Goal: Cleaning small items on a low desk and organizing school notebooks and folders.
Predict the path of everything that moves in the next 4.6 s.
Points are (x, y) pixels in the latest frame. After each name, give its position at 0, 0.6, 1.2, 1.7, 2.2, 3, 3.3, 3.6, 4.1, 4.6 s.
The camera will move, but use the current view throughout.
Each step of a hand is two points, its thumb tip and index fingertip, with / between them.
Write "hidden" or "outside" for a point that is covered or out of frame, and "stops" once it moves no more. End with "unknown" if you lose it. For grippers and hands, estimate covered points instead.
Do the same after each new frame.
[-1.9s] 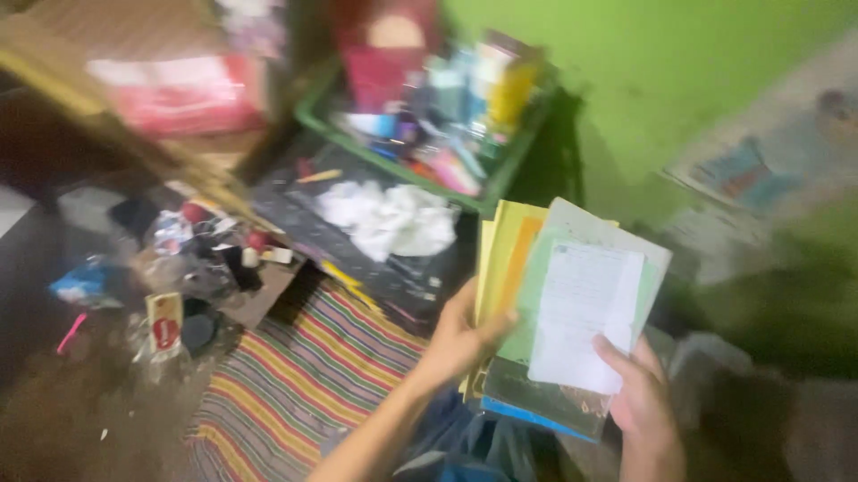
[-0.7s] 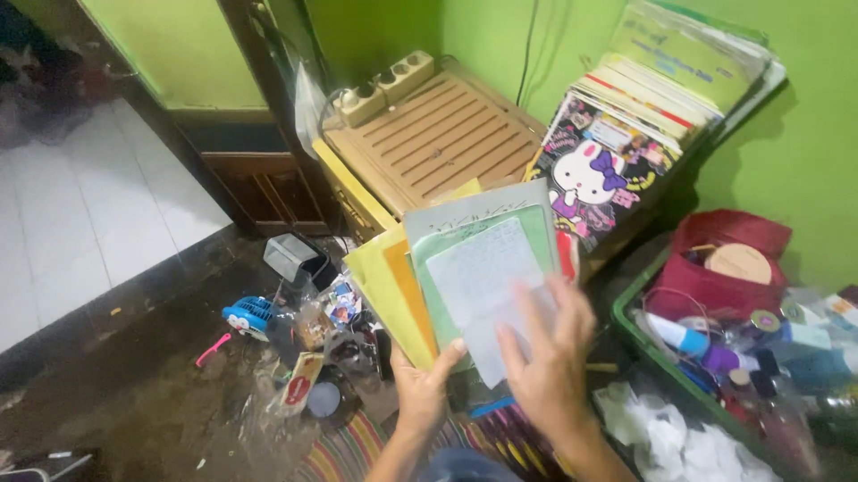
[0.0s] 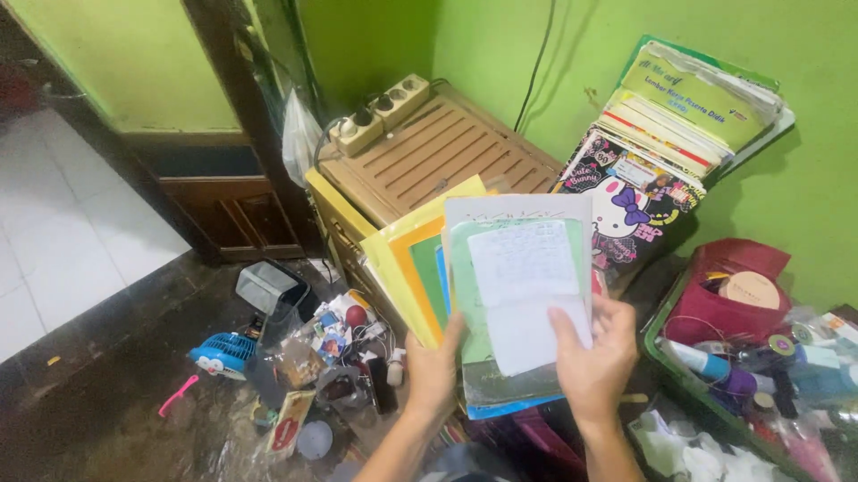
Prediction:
stack of assorted booklets and papers: (496, 295) (501, 261) (462, 228) (454, 157) (490, 146) (485, 143) (478, 165) (476, 158) (469, 201) (466, 207)
red and white plastic bag: (598, 284) (598, 284) (598, 284) (598, 284) (598, 284) (598, 284) (598, 284) (598, 284) (598, 284) (545, 250)
yellow booklet with red diagram: (389, 274) (394, 244) (355, 212) (420, 159) (501, 135) (494, 151) (480, 179) (476, 171) (470, 203) (469, 205)
plain green folder: (426, 274) (431, 241) (395, 196) (451, 147) hidden hidden hidden hidden hidden hidden
left hand: (462, 315)/(454, 303) (467, 272)/(460, 265) (421, 225)/(419, 224) (460, 198)/(451, 186) (475, 188)/(480, 162) (435, 161)/(429, 148) (444, 175)/(434, 148) (444, 174)/(434, 158) (445, 194)/(423, 172) (501, 241)/(496, 210)
right hand: (553, 312)/(589, 295) (565, 274)/(587, 249) (627, 219)/(659, 196) (479, 213)/(487, 200) (486, 189)/(491, 176) (495, 173)/(492, 158) (492, 193)/(490, 180) (484, 183)/(487, 168) (478, 207)/(484, 193) (528, 265)/(519, 221)

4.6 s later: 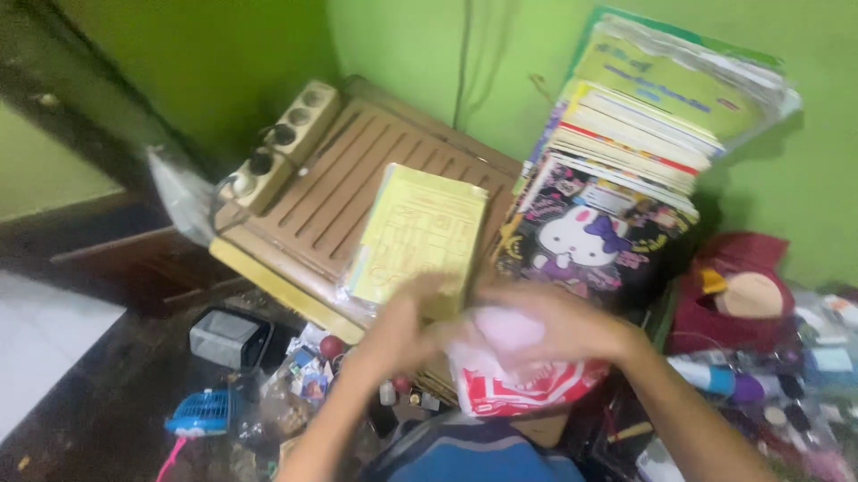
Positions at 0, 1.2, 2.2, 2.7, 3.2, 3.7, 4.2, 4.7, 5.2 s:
red and white plastic bag: (523, 361) (632, 476) (643, 437) hidden hidden hidden hidden hidden hidden
yellow booklet with red diagram: (418, 241) (418, 241) (422, 241) (420, 245) (424, 239) (417, 228) (363, 152) (350, 150) (350, 150)
plain yellow folder: hidden hidden hidden hidden hidden (449, 282) (422, 239) (425, 238) (431, 230)
left hand: (464, 330)/(451, 279) (615, 428)/(650, 424) (452, 303)/(442, 268) (390, 321)/(388, 274) (389, 263)/(360, 229) (357, 228)/(351, 214) (316, 156)/(316, 133) (393, 246)/(366, 220) (394, 234)/(379, 220)
right hand: (504, 350)/(482, 284) (659, 443)/(649, 436) (486, 335)/(490, 306) (429, 337)/(418, 283) (445, 264)/(468, 256) (449, 261)/(469, 244) (447, 264)/(466, 244) (450, 267)/(474, 277) (455, 260)/(474, 247)

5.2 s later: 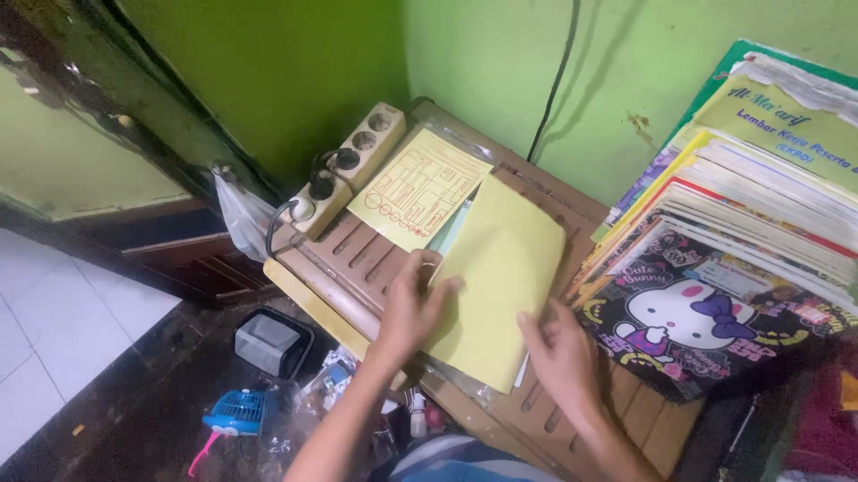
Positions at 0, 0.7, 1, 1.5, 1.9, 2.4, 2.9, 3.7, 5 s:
plain yellow folder: (496, 281) (480, 357) (482, 359) (531, 246) (442, 198) (430, 198) (504, 244) (505, 267) (506, 232)
left hand: (456, 284)/(440, 267) (421, 289)/(417, 299) (416, 288)/(416, 303) (437, 290)/(437, 273) (390, 227)/(386, 214) (387, 219)/(383, 207) (455, 280)/(464, 283) (434, 288)/(453, 286) (471, 304)/(453, 262)
right hand: (521, 318)/(541, 301) (540, 335)/(555, 338) (541, 334)/(562, 336) (539, 317)/(555, 293) (525, 319)/(524, 296) (503, 331)/(509, 307) (495, 331)/(511, 293) (554, 316)/(542, 301) (477, 341)/(482, 303)

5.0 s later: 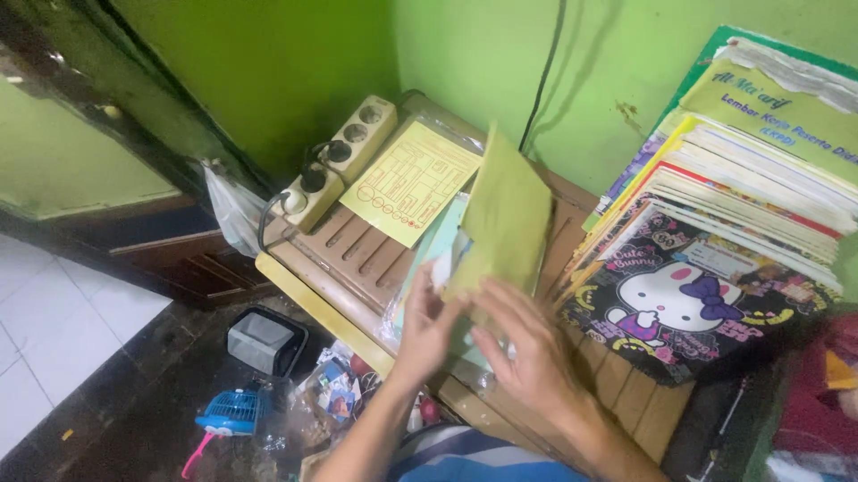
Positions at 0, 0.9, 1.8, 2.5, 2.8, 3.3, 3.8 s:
plain yellow folder: (501, 221) (417, 183) (414, 175) stops
pale green booklet in plastic sleeve: (440, 261) (469, 283) (503, 247) (439, 176) (412, 177) (413, 177) (460, 164)
plain green folder: hidden hidden (460, 294) (460, 294) (460, 294) (462, 285) (498, 266)
left hand: (468, 294)/(448, 253) (376, 221)/(342, 189) (393, 259)/(400, 246) (417, 215)/(414, 200) (378, 199)/(361, 206) (431, 238)/(345, 199) (419, 262)/(392, 235)
right hand: (475, 331)/(479, 293) (462, 374)/(473, 304) (559, 307)/(553, 286) (484, 351)/(488, 315) (472, 368)/(480, 322) (474, 363)/(482, 325) (572, 304)/(568, 287)

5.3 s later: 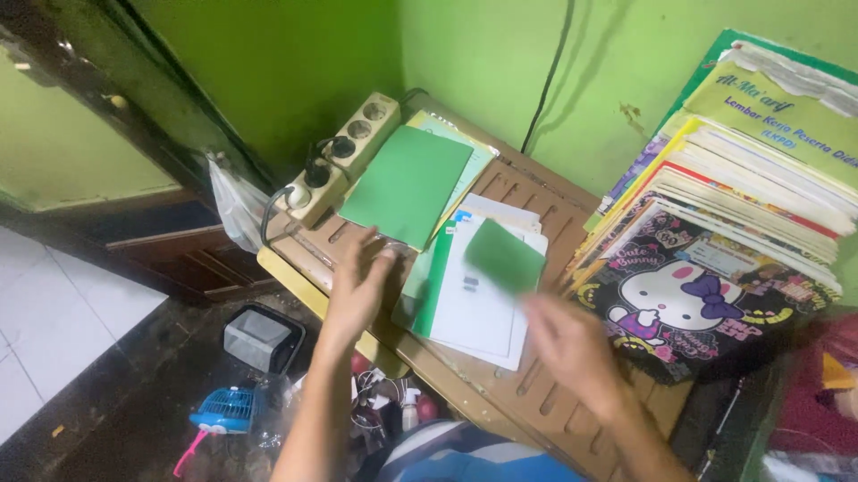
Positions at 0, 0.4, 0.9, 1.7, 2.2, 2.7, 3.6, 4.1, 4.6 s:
stack of assorted booklets and papers: (476, 287) (476, 287) (476, 287) (481, 292) (476, 288) (452, 283) (449, 274) (460, 285) (472, 283)
small green booklet: (504, 257) (506, 298) (484, 302) (498, 296) (503, 297) (546, 265) (561, 270) (544, 273) (497, 278)
left hand: (384, 251)/(365, 224) (467, 304)/(457, 255) (444, 305)/(425, 275) (469, 295)/(433, 264) (424, 270)/(416, 271) (467, 292)/(436, 271) (448, 273)/(475, 277) (477, 275)/(473, 269) (427, 258)/(415, 244)
right hand: (532, 312)/(524, 298) (571, 310)/(555, 302) (505, 336)/(514, 316) (513, 316)/(529, 286) (523, 324)/(548, 281) (566, 297)/(583, 270) (591, 299)/(581, 269) (582, 301)/(573, 273) (514, 292)/(513, 274)

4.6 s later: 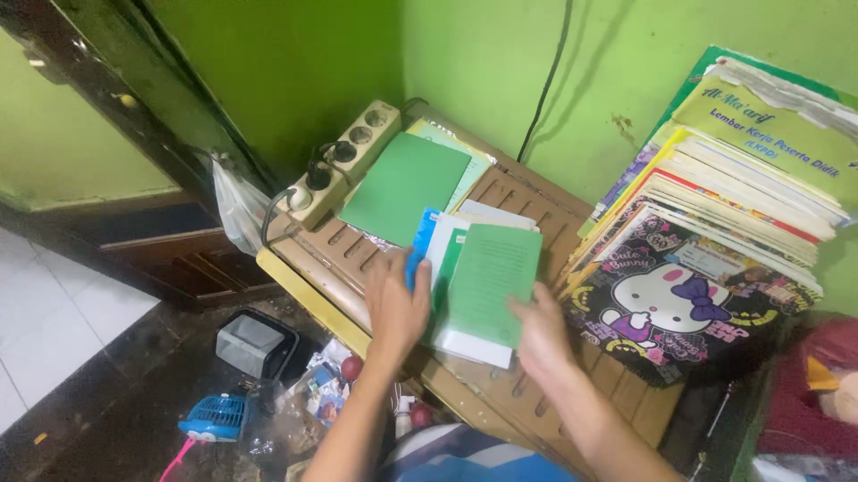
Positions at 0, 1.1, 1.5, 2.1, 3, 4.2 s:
stack of assorted booklets and papers: (472, 284) (508, 248) (492, 284) (480, 310) (501, 225) (427, 188)
small green booklet: (493, 284) (517, 259) (501, 285) (481, 320) (499, 259) (420, 204)
left hand: (425, 263)/(414, 249) (466, 262)/(451, 219) (446, 258)/(420, 240) (458, 282)/(427, 257) (440, 247)/(437, 230) (377, 247)/(352, 204)
right hand: (510, 298)/(509, 280) (525, 280)/(540, 247) (514, 300)/(523, 261) (515, 308)/(513, 288) (516, 264)/(525, 238) (458, 233)/(476, 203)

